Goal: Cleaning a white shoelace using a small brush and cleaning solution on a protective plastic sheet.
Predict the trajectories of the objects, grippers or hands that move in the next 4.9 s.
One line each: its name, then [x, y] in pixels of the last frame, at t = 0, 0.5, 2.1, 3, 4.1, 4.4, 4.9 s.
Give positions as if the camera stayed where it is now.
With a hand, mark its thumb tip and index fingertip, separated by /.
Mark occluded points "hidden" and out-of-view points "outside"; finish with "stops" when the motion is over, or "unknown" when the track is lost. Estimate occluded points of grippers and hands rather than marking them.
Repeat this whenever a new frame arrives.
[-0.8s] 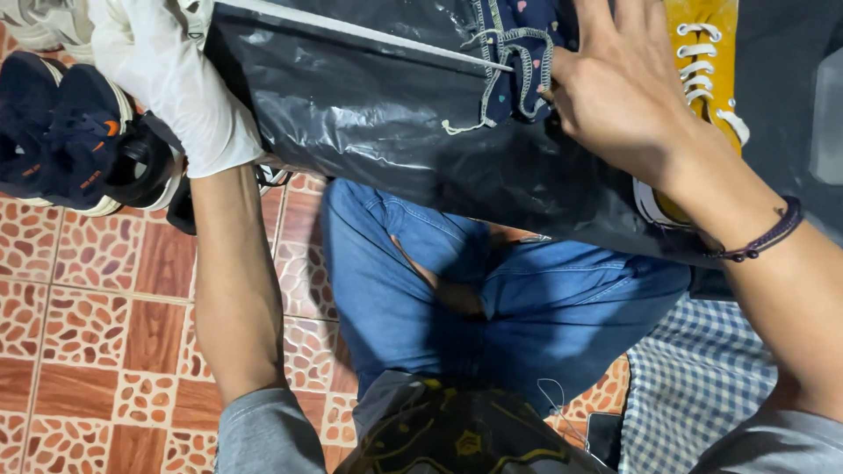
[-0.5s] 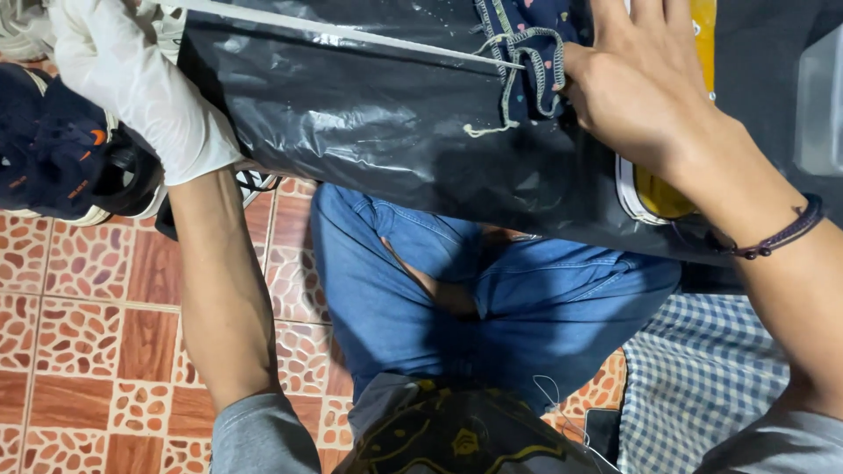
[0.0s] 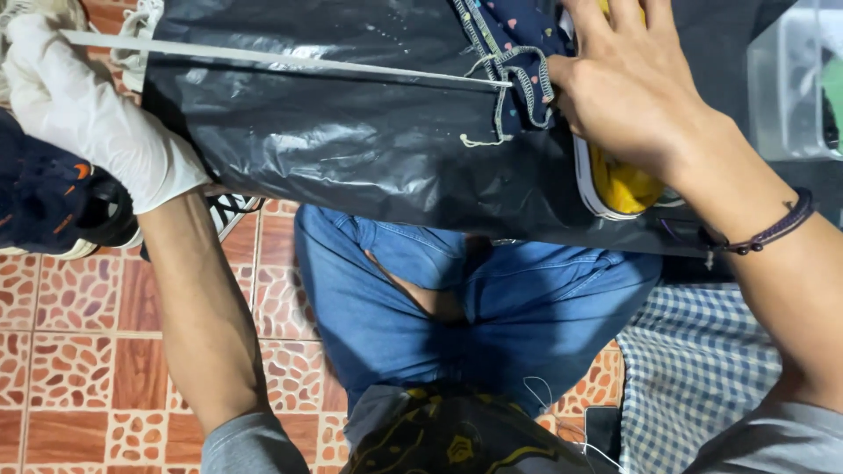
navy cloth with small heart pattern: [510, 39] outside outside outside outside outside outside
long white shoelace: [310, 62] [327, 89] [356, 82] [436, 52] stops
left hand: [30, 35]/[63, 32] [44, 62]/[67, 53] [28, 24]/[65, 30] outside outside outside outside
right hand: [561, 97]/[563, 76] [551, 99]/[548, 93] outside outside outside outside outside

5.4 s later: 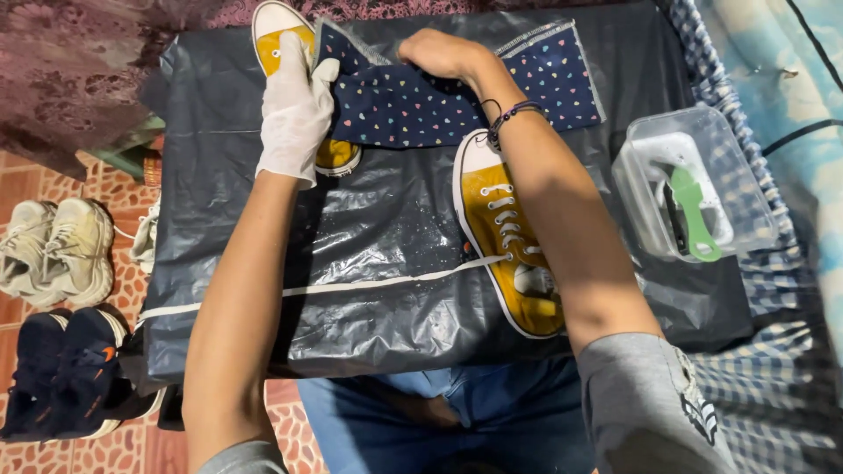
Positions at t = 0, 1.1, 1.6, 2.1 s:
navy cloth with small heart pattern: [432, 105] [435, 118] [507, 87] [524, 88]
left hand: [327, 70]/[307, 54] [321, 32]/[318, 57] [502, 12]/[496, 14] [522, 45]/[507, 38]
right hand: [403, 55]/[413, 73] [399, 84]/[397, 53] [497, 21]/[481, 0] unknown

